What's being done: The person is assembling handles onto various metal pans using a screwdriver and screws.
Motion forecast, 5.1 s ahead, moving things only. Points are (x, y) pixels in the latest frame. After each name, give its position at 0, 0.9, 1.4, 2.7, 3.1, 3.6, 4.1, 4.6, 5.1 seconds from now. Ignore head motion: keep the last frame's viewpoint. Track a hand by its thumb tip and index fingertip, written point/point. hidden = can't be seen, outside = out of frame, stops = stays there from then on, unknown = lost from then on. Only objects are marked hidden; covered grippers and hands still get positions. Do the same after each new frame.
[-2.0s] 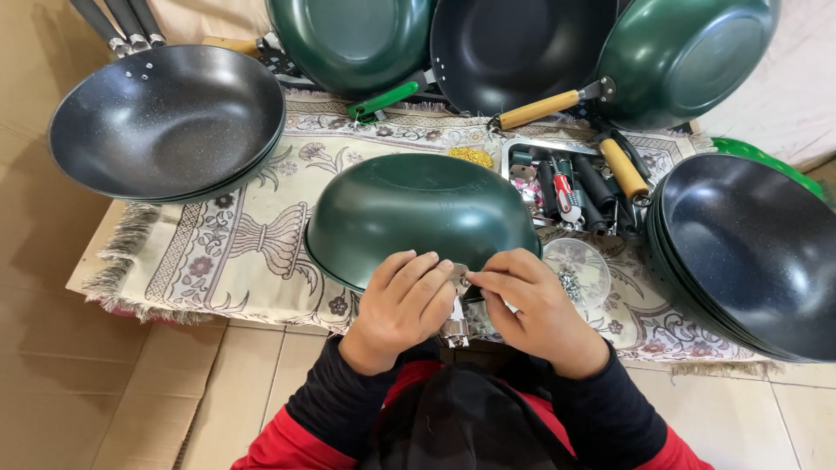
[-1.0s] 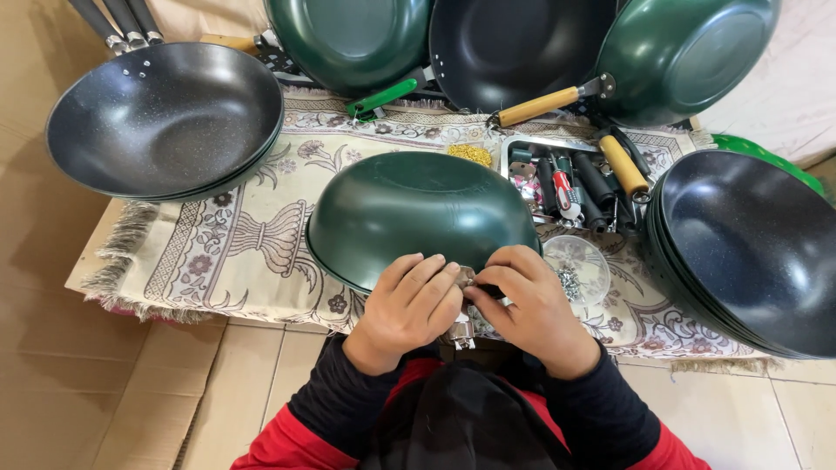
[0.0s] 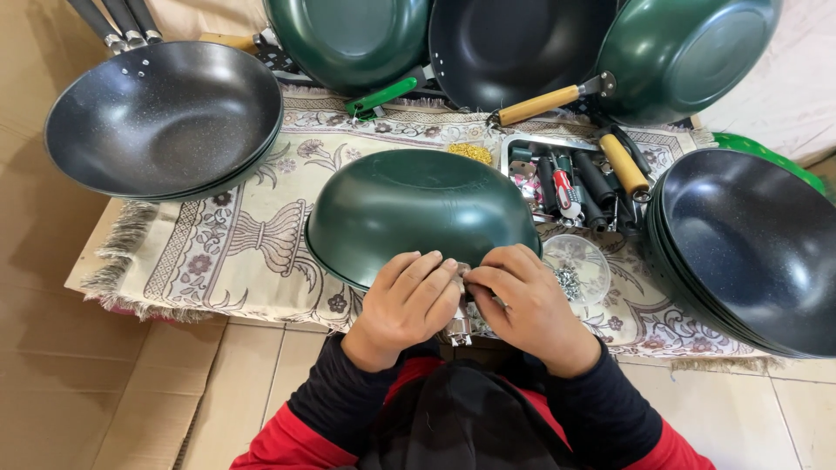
dark green wok without a handle grip: (422, 215) (422, 216) (425, 218) (446, 224) stops
shiny metal handle bracket: (460, 305) (460, 308) (460, 314) (477, 322) (475, 323) (477, 324) (476, 322) (478, 307) (478, 310)
left hand: (457, 282)/(455, 285) (456, 281)/(456, 286) (461, 282)/(462, 287) (480, 292)/(484, 281) (477, 293)/(484, 281) (474, 293)/(483, 281) (474, 290)/(487, 281) (434, 284)/(453, 273) (446, 294)/(458, 289)
right hand: (473, 278)/(465, 279) (472, 283)/(464, 281) (470, 290)/(468, 285) (488, 298)/(481, 289) (486, 299)/(484, 290) (485, 299)/(483, 291) (482, 297)/(484, 289) (489, 287)/(489, 280) (489, 293)/(488, 285)

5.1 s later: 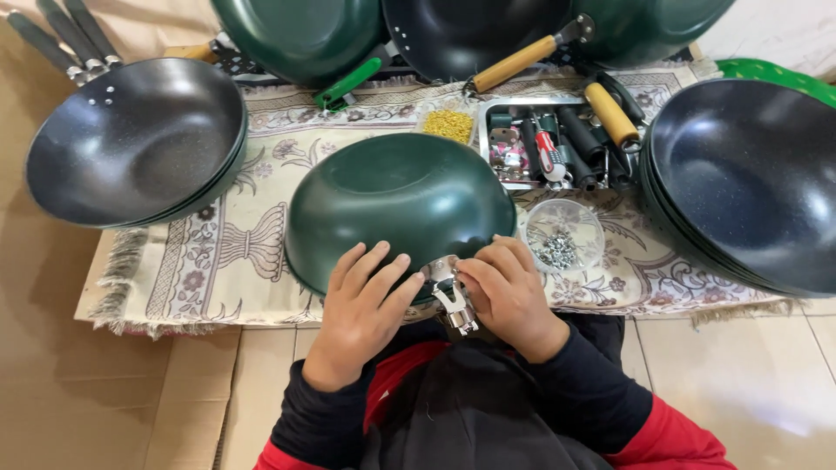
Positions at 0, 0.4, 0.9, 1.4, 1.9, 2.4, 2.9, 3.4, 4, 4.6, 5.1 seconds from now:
shiny metal handle bracket: (449, 292) (467, 291) (474, 286) (472, 287) (473, 289) (474, 292) stops
left hand: (413, 281)/(424, 275) (421, 281)/(441, 276) (420, 279)/(441, 275) (425, 277)/(443, 276) (425, 278)/(443, 278) stops
right hand: (458, 274)/(459, 265) (473, 272)/(471, 265) (596, 217)/(589, 213) (558, 250)/(550, 245) (544, 261)/(542, 248) (547, 262)/(539, 251) (551, 259)/(546, 256) (550, 257)/(545, 257) (551, 249)/(549, 252) (550, 242)/(540, 239) (567, 220)/(557, 218)

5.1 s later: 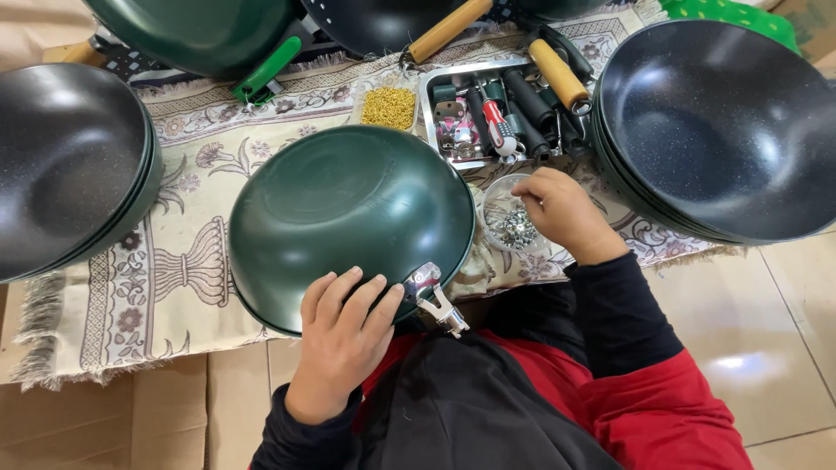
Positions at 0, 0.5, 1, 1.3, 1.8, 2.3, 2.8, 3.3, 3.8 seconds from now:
dark green wok without a handle grip: (351, 225) (349, 228) (342, 230) (331, 234) (318, 237) (331, 228) (341, 220) (347, 213) (346, 210)
shiny metal handle bracket: (434, 296) (432, 299) (428, 301) (421, 306) (410, 303) (406, 301) (409, 293) (409, 286) (401, 282)
left hand: (377, 297)/(399, 289) (383, 294)/(397, 293) (383, 300)/(396, 293) (378, 300)/(390, 295) (367, 297)/(378, 300) (367, 292)/(373, 300) (370, 287)/(377, 292) (369, 281)/(374, 284) (355, 280)/(365, 279)
right hand: (523, 193)/(514, 192) (513, 224)/(512, 226) (505, 224)/(509, 219) (506, 211)/(512, 206) (446, 299)/(448, 286) (392, 293)/(402, 277) (410, 284)/(414, 269) (461, 306)/(460, 292) (461, 315)/(457, 300)

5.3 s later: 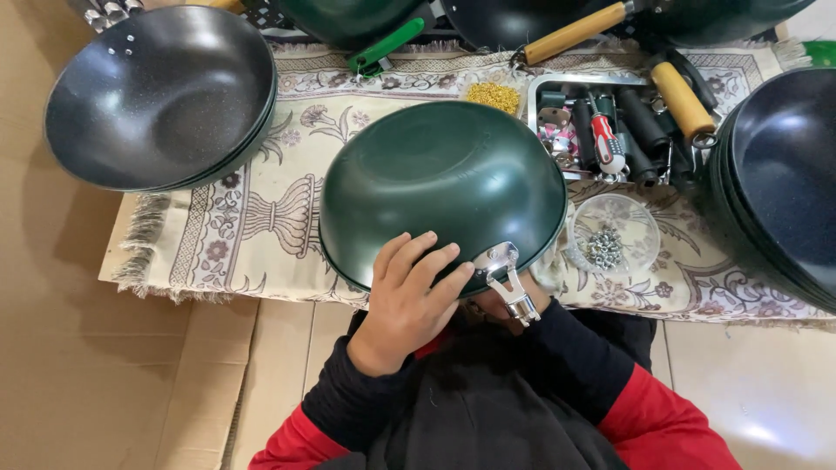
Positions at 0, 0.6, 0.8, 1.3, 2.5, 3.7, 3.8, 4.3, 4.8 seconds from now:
dark green wok without a handle grip: (443, 198) (443, 196) (443, 198) (445, 204) (467, 217) (465, 204) (458, 205) (446, 192) (432, 201)
shiny metal handle bracket: (508, 279) (506, 278) (507, 280) (507, 292) (516, 297) (519, 288) (515, 287) (503, 258) (505, 265)
left hand: (456, 271)/(472, 268) (458, 267)/(473, 266) (460, 267)/(475, 268) (461, 277)/(480, 275) (490, 296)/(485, 279) (495, 286)/(470, 240) (490, 287)/(464, 243) (479, 255)/(451, 217) (489, 248)/(454, 197)
right hand: (531, 334)/(520, 314) (491, 287)/(479, 269) (492, 287)/(480, 270) (522, 294)/(486, 280) (513, 283)/(498, 302) (605, 235)/(601, 238) (606, 237)/(599, 238) (593, 242)/(593, 243) (592, 232)/(588, 226)

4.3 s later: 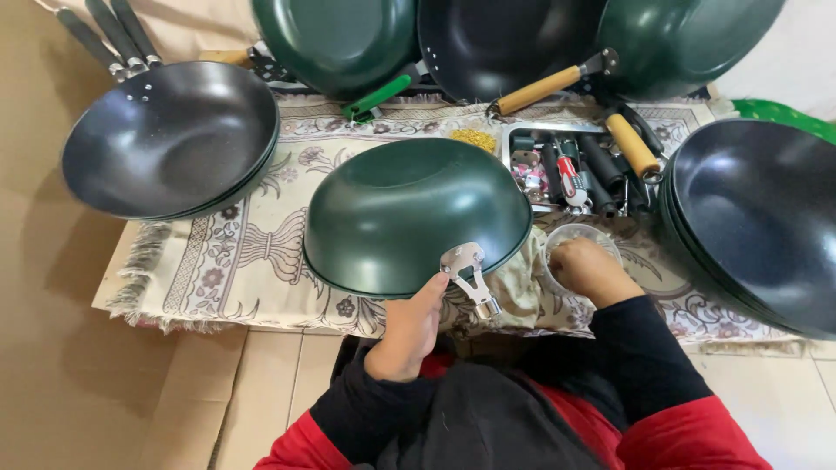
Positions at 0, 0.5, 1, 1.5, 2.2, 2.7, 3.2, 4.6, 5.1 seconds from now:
left hand: (446, 274)/(422, 240) (450, 260)/(422, 219) (460, 258)/(442, 231) (459, 260)/(459, 242) (455, 265)/(463, 254) (458, 265)/(458, 240) (462, 266)/(459, 241) (461, 270)/(452, 241) (456, 267)/(460, 261)
right hand: (557, 270)/(557, 271) (550, 256)/(546, 250) (471, 268)/(473, 274) (467, 271)/(467, 278) (467, 279)/(457, 275) (467, 277)/(461, 277) (466, 280)/(459, 278) (472, 279)/(470, 274) (467, 282)/(472, 278)

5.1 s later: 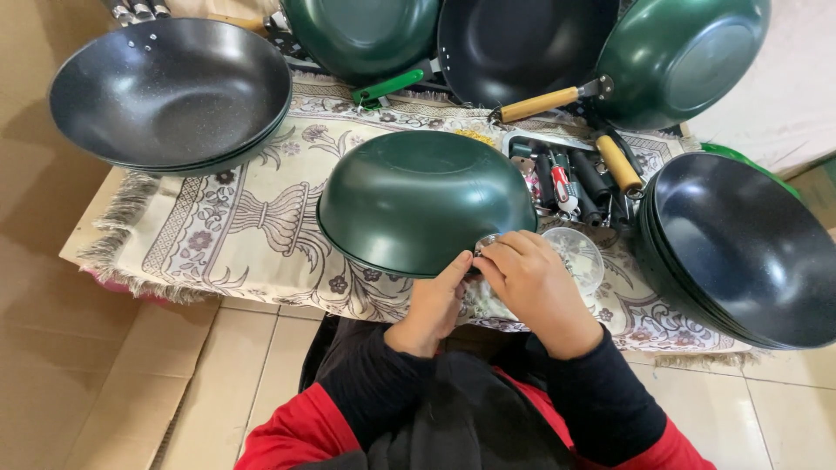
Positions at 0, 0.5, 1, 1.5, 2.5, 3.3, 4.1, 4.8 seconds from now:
left hand: (469, 244)/(471, 240) (467, 255)/(465, 247) (466, 257)/(455, 233) (466, 260)/(462, 245) (463, 267)/(456, 253) (463, 250)/(451, 224) (463, 267)/(456, 259) (474, 247)/(469, 249)
right hand: (479, 258)/(484, 255) (480, 259)/(481, 259) (480, 261)/(483, 260) (477, 259)/(483, 259) (482, 262)/(485, 262) (502, 265)/(484, 259) (484, 261)/(482, 262) (480, 267)/(485, 267)

